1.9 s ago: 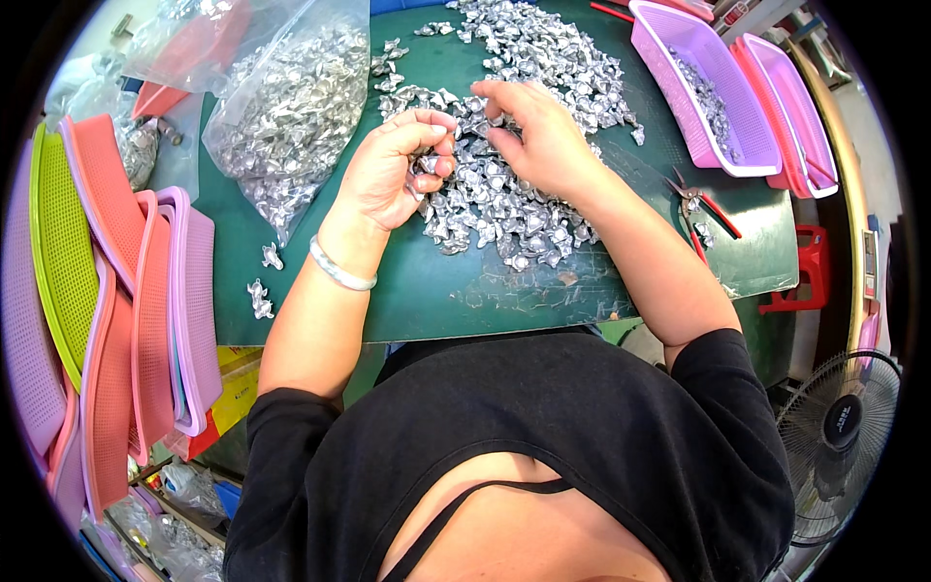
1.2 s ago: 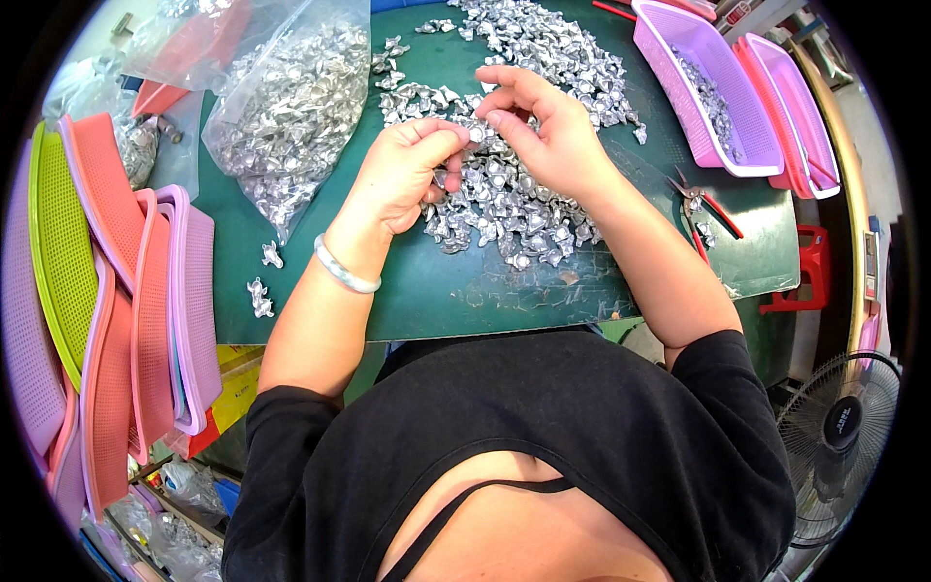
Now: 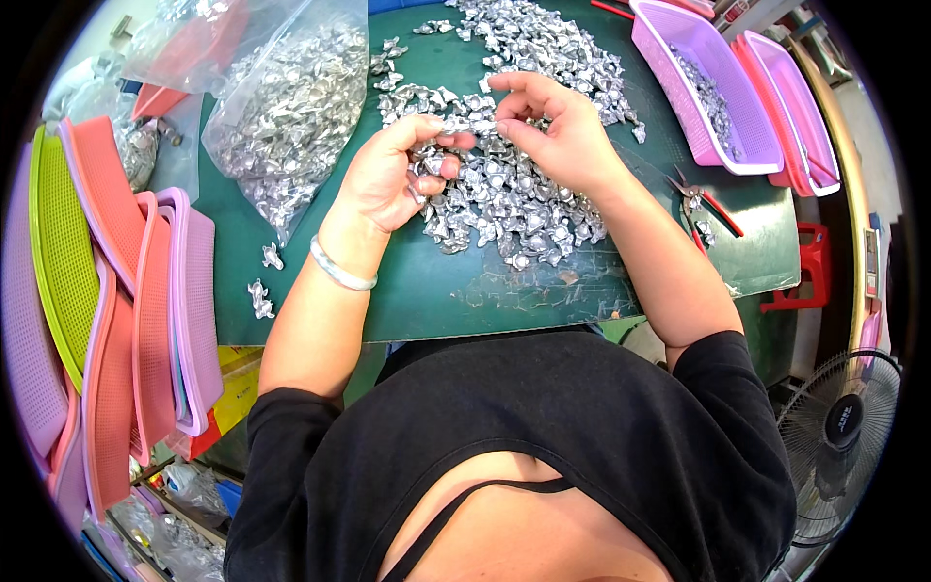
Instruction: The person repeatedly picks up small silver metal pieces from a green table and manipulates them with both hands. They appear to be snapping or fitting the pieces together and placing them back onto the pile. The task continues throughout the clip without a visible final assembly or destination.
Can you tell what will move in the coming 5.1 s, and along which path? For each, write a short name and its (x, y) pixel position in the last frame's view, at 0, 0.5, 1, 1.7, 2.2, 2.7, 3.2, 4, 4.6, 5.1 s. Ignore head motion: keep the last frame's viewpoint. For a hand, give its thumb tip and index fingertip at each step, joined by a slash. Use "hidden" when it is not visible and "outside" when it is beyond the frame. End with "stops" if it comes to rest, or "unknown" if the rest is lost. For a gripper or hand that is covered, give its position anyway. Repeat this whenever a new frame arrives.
handful of silver metal pieces: (426, 160) (437, 166) (444, 173) (439, 169) (424, 152) (432, 160) (445, 177) (438, 173) (361, 125) (186, 10)
small silver metal piece: hidden (478, 127) (478, 127) (468, 128) (439, 133) hidden hidden hidden hidden hidden
small silver metal piece: hidden hidden hidden hidden hidden hidden (472, 134) (474, 131) (397, 66) hidden
left hand: (433, 121)/(444, 130) (447, 122)/(462, 122) (458, 125)/(466, 139) (450, 127)/(460, 143) (416, 115)/(435, 117) (443, 120)/(457, 126) (464, 134)/(469, 145) (456, 131)/(466, 147) (364, 56)/(376, 74) outside
right hand: (505, 124)/(494, 89) (502, 123)/(493, 79) (496, 125)/(479, 91) (499, 124)/(478, 91) (508, 148)/(475, 117) (510, 141)/(481, 108) (497, 139)/(471, 99) (496, 134)/(490, 74) (511, 146)/(483, 109) (503, 165)/(470, 144)

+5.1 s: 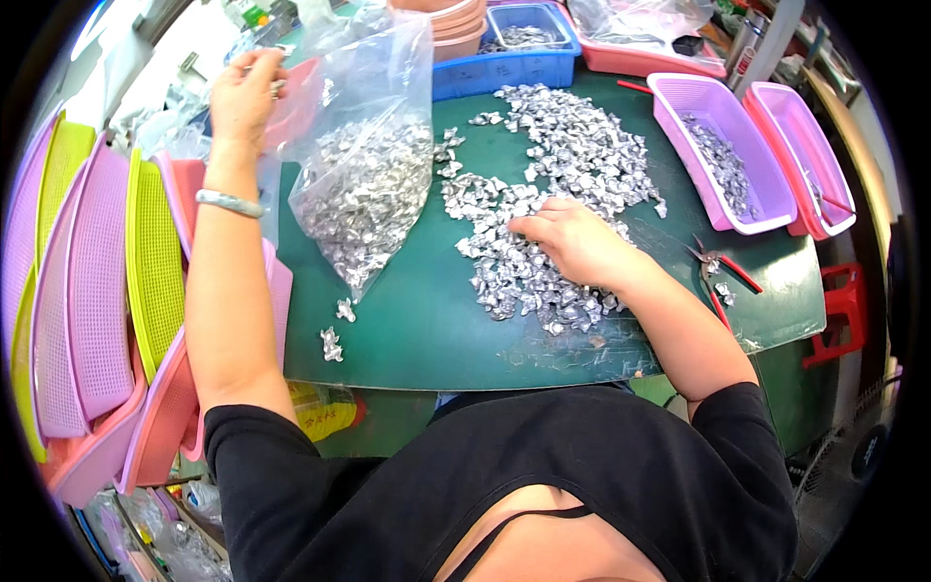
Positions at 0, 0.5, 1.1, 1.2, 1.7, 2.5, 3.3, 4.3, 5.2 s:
clear plastic bag of silver pieces: (361, 167) (368, 182) stops
handful of silver metal pieces: (276, 87) (324, 169) hidden hidden hidden hidden hidden hidden hidden
small silver metal piece: hidden hidden hidden hidden (535, 221) hidden (524, 219) (495, 220) hidden
left hand: (272, 49)/(274, 53) (358, 162)/(355, 167) (512, 201)/(511, 211) (524, 210)/(526, 227) (517, 210)/(519, 232) (506, 212)/(515, 215) (519, 218)/(526, 233) (491, 213)/(505, 205) (505, 213)/(512, 232)
right hand: (543, 245)/(516, 228) (544, 236)/(523, 220) (550, 212)/(538, 169) (548, 212)/(538, 168) (549, 210)/(534, 178) (567, 221)/(544, 195) (566, 229)/(544, 208) (551, 224)/(531, 201) (545, 231)/(521, 203)

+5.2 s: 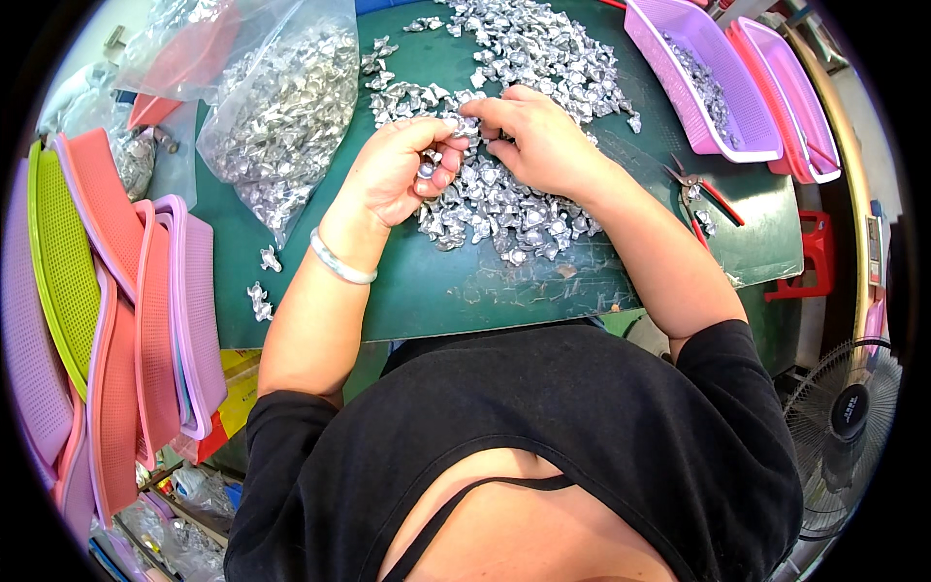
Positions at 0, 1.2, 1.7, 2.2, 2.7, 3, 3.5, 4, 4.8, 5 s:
handful of silver metal pieces: (428, 163) (447, 171) (439, 164) (430, 159) (433, 151) (434, 154) (437, 166) stops
small silver metal piece: hidden hidden hidden hidden hidden hidden hidden hidden (506, 134) (481, 134)
left hand: (450, 122)/(459, 144) (466, 124)/(487, 142) (459, 121)/(467, 138) (452, 126)/(452, 130) (437, 110)/(461, 106) (437, 111)/(458, 121) (454, 127)/(461, 139) stops
right hand: (499, 143)/(469, 111) (500, 109)/(486, 69) (498, 126)/(481, 85) (502, 140)/(470, 102) (500, 145)/(470, 105) (502, 134)/(477, 86) (498, 142)/(470, 87) (499, 143)/(470, 106) (497, 114)/(477, 93) (489, 128)/(469, 107)

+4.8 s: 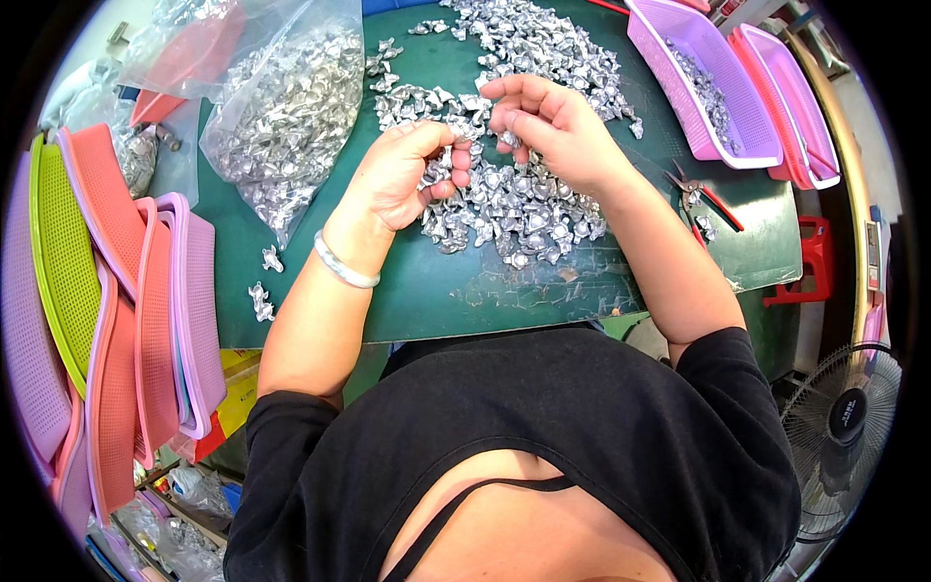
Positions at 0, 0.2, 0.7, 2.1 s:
small silver metal piece: (509, 138) (485, 138) hidden (479, 138)
left hand: (453, 127)/(464, 144) (455, 125)/(462, 138) (463, 129)/(471, 146) (473, 137)/(473, 138)
right hand: (501, 118)/(481, 97) (493, 132)/(473, 111) stops

